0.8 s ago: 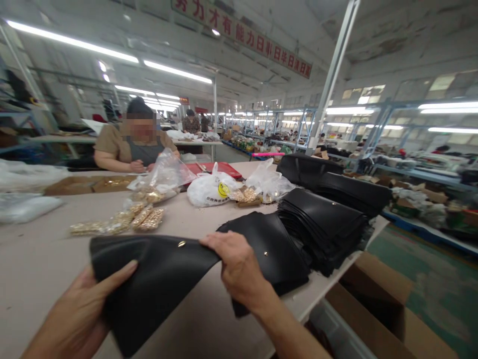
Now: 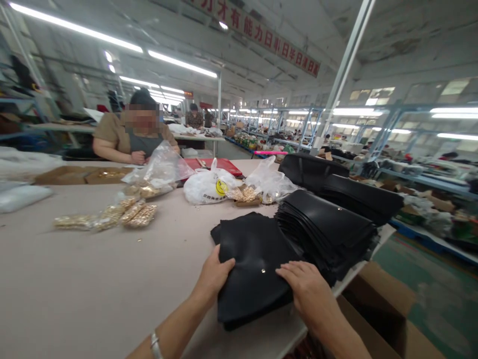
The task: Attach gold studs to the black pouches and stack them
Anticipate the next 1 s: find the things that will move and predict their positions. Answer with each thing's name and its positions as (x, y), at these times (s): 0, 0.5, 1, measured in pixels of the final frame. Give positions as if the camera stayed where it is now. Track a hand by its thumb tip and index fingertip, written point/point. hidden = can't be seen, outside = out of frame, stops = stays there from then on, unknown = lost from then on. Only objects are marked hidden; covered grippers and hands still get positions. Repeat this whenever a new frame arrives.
left hand: (235, 257)/(233, 243) (229, 256)/(214, 252) (228, 256)/(214, 252)
right hand: (293, 284)/(274, 275) (318, 283)/(294, 258) (279, 235)/(280, 228)

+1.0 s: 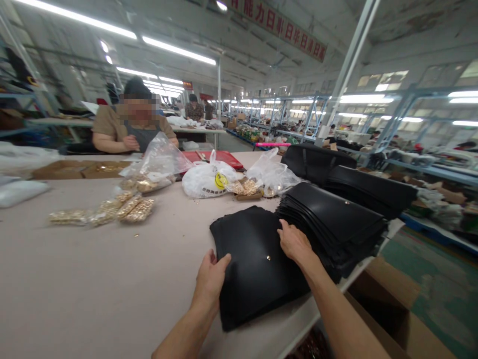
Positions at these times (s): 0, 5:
black pouch with gold stud: (255, 259) (214, 285)
stack of black pouches: (258, 269) (192, 290)
left hand: (226, 253)/(212, 249) (181, 269)/(187, 264)
right hand: (280, 230)/(281, 223) (257, 261)/(257, 271)

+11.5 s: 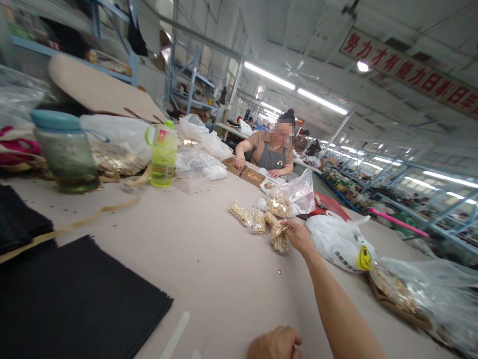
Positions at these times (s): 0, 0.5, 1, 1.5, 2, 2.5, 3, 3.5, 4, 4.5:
clear packet of gold studs: (278, 237) (277, 234) (278, 233) (290, 234) (288, 239) stops
small packet of gold hardware: hidden (283, 228) (288, 232) (292, 232) (295, 231) stops
single gold stud: hidden hidden hidden hidden hidden hidden (281, 270) (276, 286) (282, 300) (273, 306)
right hand: (287, 230)/(280, 225) (274, 235)/(287, 224) (288, 243)/(294, 226) (300, 237)/(299, 227) (292, 238)/(293, 241) (301, 238)/(299, 246) (287, 268)/(284, 267) (281, 284)/(278, 289) (290, 307)/(279, 314) (303, 257)/(299, 259)

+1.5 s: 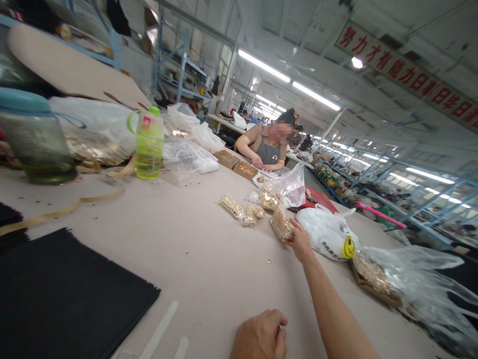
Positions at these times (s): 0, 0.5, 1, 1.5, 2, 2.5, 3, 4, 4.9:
single gold stud: hidden hidden hidden (270, 260) (265, 275) (269, 287) (260, 293) hidden hidden
left hand: (275, 336)/(287, 327) (277, 336)/(287, 328) (276, 335)/(287, 327) (279, 332)/(288, 328) (280, 330)/(289, 329) (276, 306)/(274, 295) (271, 315)/(276, 319) (269, 336)/(281, 334) (262, 344)/(282, 331)
right hand: (289, 228)/(289, 219) (282, 230)/(282, 233) (290, 230)/(288, 237) (276, 258)/(273, 256) (270, 272)/(266, 277) (277, 293)/(266, 300) (291, 247)/(288, 249) (274, 237)/(282, 228) unknown

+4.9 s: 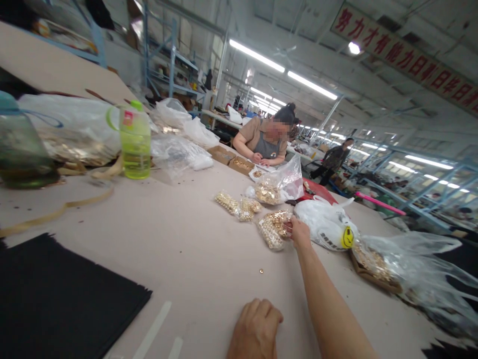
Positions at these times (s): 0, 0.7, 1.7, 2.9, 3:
clear packet of gold studs: hidden (269, 234) (266, 228) outside outside
left hand: (261, 339)/(281, 325) (259, 337)/(277, 323) (260, 330)/(278, 326) (232, 324)/(240, 301) (251, 337)/(256, 319)

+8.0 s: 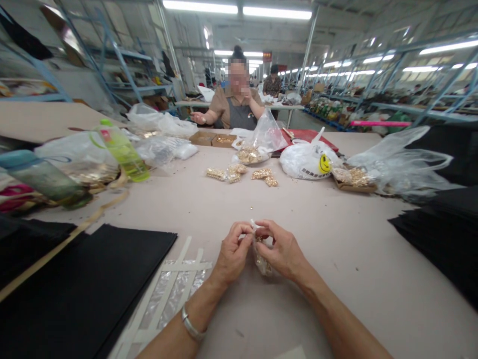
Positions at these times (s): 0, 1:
right hand: (261, 243)/(256, 225) (264, 233)/(260, 226)

